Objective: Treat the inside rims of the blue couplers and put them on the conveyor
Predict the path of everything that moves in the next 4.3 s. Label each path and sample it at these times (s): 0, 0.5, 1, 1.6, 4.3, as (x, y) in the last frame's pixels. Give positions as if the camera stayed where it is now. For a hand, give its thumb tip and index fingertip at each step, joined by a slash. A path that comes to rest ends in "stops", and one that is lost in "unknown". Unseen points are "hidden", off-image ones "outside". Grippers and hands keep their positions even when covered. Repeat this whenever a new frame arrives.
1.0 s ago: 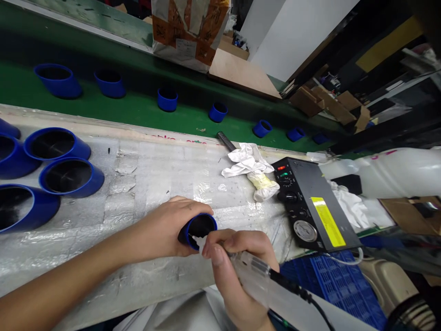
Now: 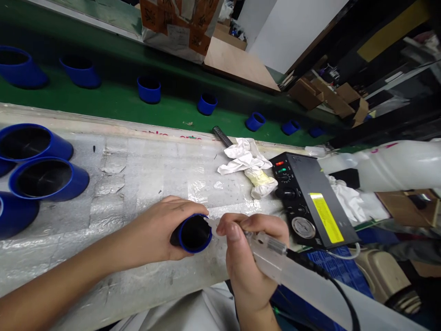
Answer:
clear glue syringe with black cable: (279, 264) (292, 281) (285, 302) (267, 294) (309, 274)
blue coupler: (193, 234) (192, 232) (193, 231) (193, 230) outside
left hand: (193, 247)/(208, 221) (194, 246)/(208, 219) (198, 246)/(207, 217) (192, 249)/(206, 220) (179, 218)/(190, 179)
right hand: (231, 224)/(245, 230) (244, 236)/(254, 245) (229, 254)/(243, 267) (214, 254)/(226, 261) (277, 239)/(268, 237)

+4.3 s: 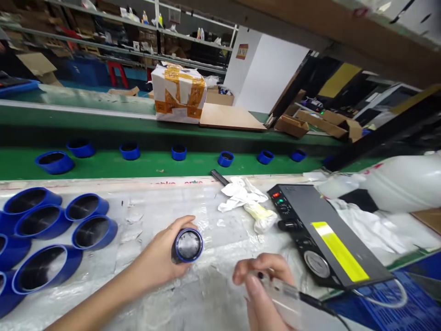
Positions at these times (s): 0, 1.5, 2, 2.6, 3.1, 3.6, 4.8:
clear glue syringe with black cable: (286, 300) (262, 287) (266, 306) (259, 326) (247, 327) (238, 311) (237, 282)
blue coupler: (187, 245) (195, 255) (196, 256) stops
left hand: (188, 260)/(195, 220) (183, 268)/(206, 233) (184, 267)/(205, 231) (182, 268)/(207, 233) (185, 267)/(207, 233) (189, 269)/(206, 232) (186, 268)/(206, 230)
right hand: (255, 268)/(256, 270) (222, 254)/(229, 258) (225, 266)/(231, 273) (217, 280)/(223, 291) (206, 287)/(211, 294) (197, 278)/(205, 282) (208, 252)/(213, 256)

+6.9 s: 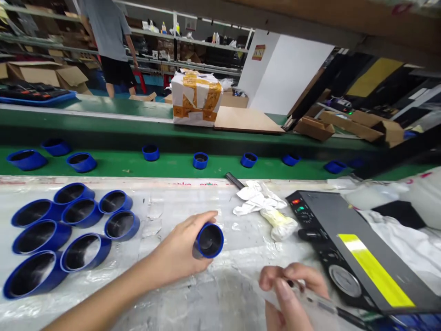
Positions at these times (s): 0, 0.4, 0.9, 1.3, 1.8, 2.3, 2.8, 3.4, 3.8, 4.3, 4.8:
clear glue syringe with black cable: (318, 313) (283, 289) (279, 285) (284, 294) (290, 310) outside outside (266, 317) (262, 307) (267, 288) (263, 301)
blue coupler: (208, 241) (210, 254) (211, 254) (211, 254) (211, 254) (211, 255) stops
left hand: (205, 256)/(217, 214) (216, 268)/(219, 224) (215, 267)/(220, 226) (215, 266)/(221, 226) (214, 265)/(220, 225) (214, 266)/(221, 225) (212, 268)/(221, 225) (214, 273)/(223, 228) (216, 272)/(224, 227) (216, 270)/(223, 227) (216, 274)/(223, 229)
right hand: (277, 274)/(280, 277) (242, 251)/(250, 257) (241, 249)/(247, 256) (244, 253)/(251, 260) (248, 263)/(255, 272) (242, 281)/(249, 292) (232, 287)/(238, 297) (220, 277)/(229, 283) (219, 269)/(229, 272) (228, 252)/(237, 256) (219, 261)/(229, 265)

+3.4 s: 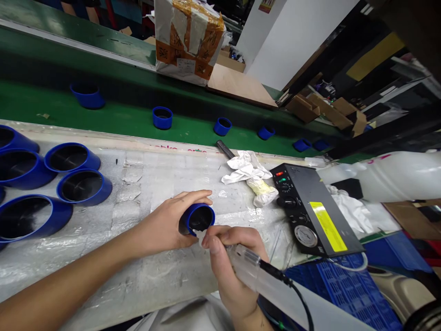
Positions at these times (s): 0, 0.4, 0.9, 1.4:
clear glue syringe with black cable: (256, 273) (256, 265) (263, 249) (257, 260)
right hand: (209, 239)/(220, 245) (209, 232)/(222, 235) (221, 216)/(232, 220) (210, 225)/(223, 229)

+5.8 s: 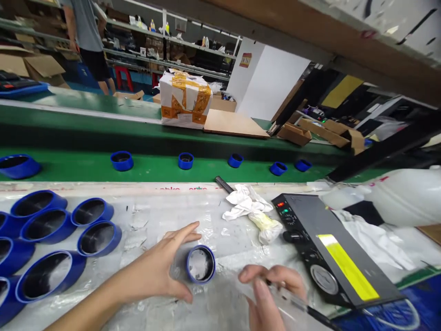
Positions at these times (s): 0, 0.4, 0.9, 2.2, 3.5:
clear glue syringe with black cable: (289, 308) (255, 283) (258, 285) outside outside
left hand: (194, 304)/(198, 225) (195, 292)/(205, 229) (195, 288)/(204, 230) (195, 281)/(205, 232) (192, 283)/(206, 237)
right hand: (253, 270)/(259, 275) (221, 252)/(227, 256) (224, 253)/(231, 260) (228, 290)/(233, 302) (201, 291)/(205, 300)

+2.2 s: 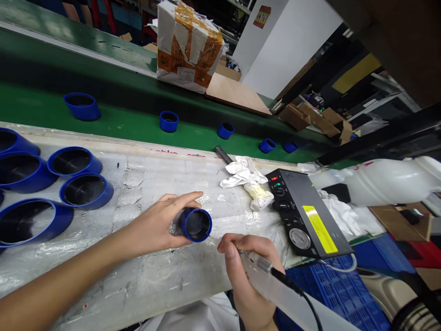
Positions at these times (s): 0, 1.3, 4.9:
clear glue syringe with black cable: (269, 282) (243, 273) hidden
blue coupler: (196, 224) (197, 227) outside
left hand: (192, 236)/(204, 195) (188, 237)/(205, 199) (191, 215)/(186, 167)
right hand: (228, 242)/(234, 251) (203, 242)/(209, 248) unknown

